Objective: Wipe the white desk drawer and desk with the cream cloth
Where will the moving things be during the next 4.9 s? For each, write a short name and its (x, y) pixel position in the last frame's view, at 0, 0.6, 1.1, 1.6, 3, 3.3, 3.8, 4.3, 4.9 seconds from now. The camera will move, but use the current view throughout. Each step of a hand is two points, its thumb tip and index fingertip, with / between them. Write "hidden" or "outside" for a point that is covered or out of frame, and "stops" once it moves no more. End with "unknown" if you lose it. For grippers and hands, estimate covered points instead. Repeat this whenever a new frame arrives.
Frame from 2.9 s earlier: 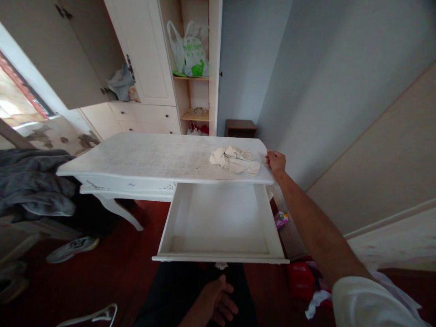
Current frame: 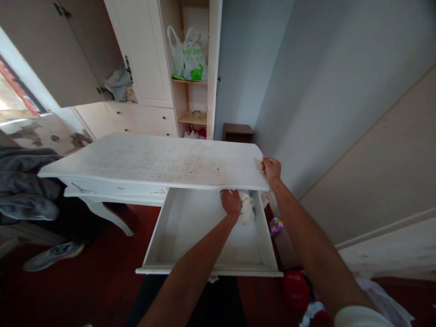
cream cloth: (245, 207) (242, 222) (240, 255) (190, 241) (187, 240) (175, 223) (167, 256) (214, 258) (251, 244)
left hand: (231, 189)/(230, 190) (251, 215)/(251, 210) (245, 263)/(250, 259) (199, 257)/(206, 250) (191, 215)/(189, 214) (170, 200)/(169, 198) (163, 234)/(173, 222) (236, 278)/(240, 264) (275, 237)/(280, 235)

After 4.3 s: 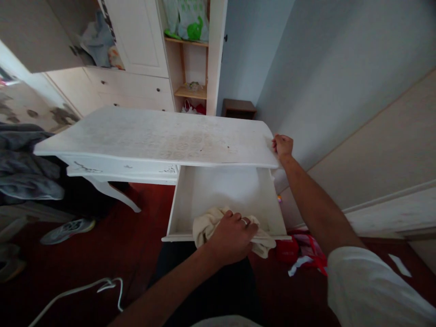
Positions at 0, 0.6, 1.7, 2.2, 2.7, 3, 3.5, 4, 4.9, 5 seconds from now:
cream cloth: (228, 227) (261, 215) (249, 198) (226, 206) (199, 216) (196, 218) (201, 193) (196, 190) (197, 122) (196, 131)
left hand: (252, 242)/(255, 231) (285, 209)/(288, 207) (256, 177)/(256, 175) unknown

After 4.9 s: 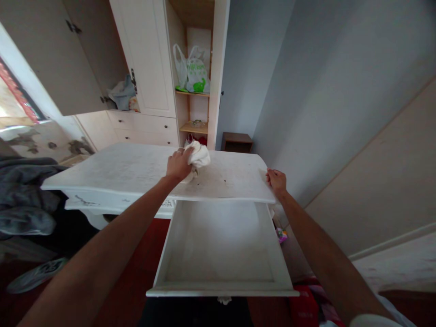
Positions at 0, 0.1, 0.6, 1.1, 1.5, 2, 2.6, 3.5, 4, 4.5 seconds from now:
cream cloth: (196, 158) (195, 166) (194, 170) stops
white desk drawer: (222, 249) (222, 249) (222, 249) (222, 249) (225, 243) (224, 241) (226, 241) (223, 211) (223, 209) (219, 207)
left hand: (190, 164)/(192, 149) (191, 170)/(193, 156) (200, 177)/(196, 155) (219, 282)/(226, 282) (221, 303)/(223, 304) (223, 296)/(233, 298) (226, 282)/(239, 293) (218, 212)/(225, 219) (217, 204)/(226, 207) (227, 211)/(225, 218)

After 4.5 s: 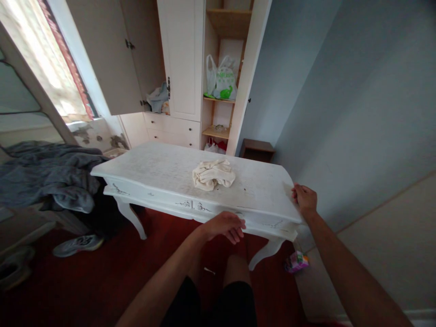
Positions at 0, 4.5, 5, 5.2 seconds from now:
cream cloth: (213, 174) hidden (275, 237) (282, 236)

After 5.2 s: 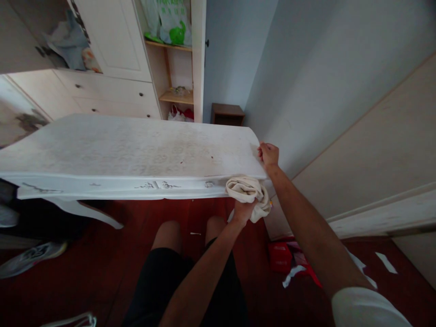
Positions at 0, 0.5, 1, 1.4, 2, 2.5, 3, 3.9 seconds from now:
cream cloth: (249, 194) (265, 204) (240, 207) (225, 182) (201, 153) (196, 153) stops
left hand: (260, 199)/(252, 188) (260, 203)/(265, 191) (241, 201)/(246, 196) (216, 179)/(220, 165) (200, 155)/(202, 142) (148, 138)/(150, 135) (141, 144)/(144, 145) (139, 143)/(142, 143)
right hand: (260, 142)/(259, 150) (259, 141)/(258, 150) (259, 142)/(258, 150) (258, 142)/(257, 151) (258, 141)/(258, 151) (259, 141)/(258, 150) (262, 142)/(260, 150) (231, 182)/(232, 183)

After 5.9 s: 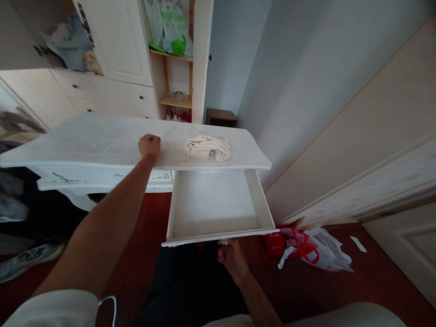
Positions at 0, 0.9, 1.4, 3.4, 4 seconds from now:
cream cloth: (208, 147) (202, 146) (202, 146) hidden (187, 192)
right hand: (227, 236)/(222, 242) (203, 147)/(216, 135) (198, 152)/(201, 137) unknown

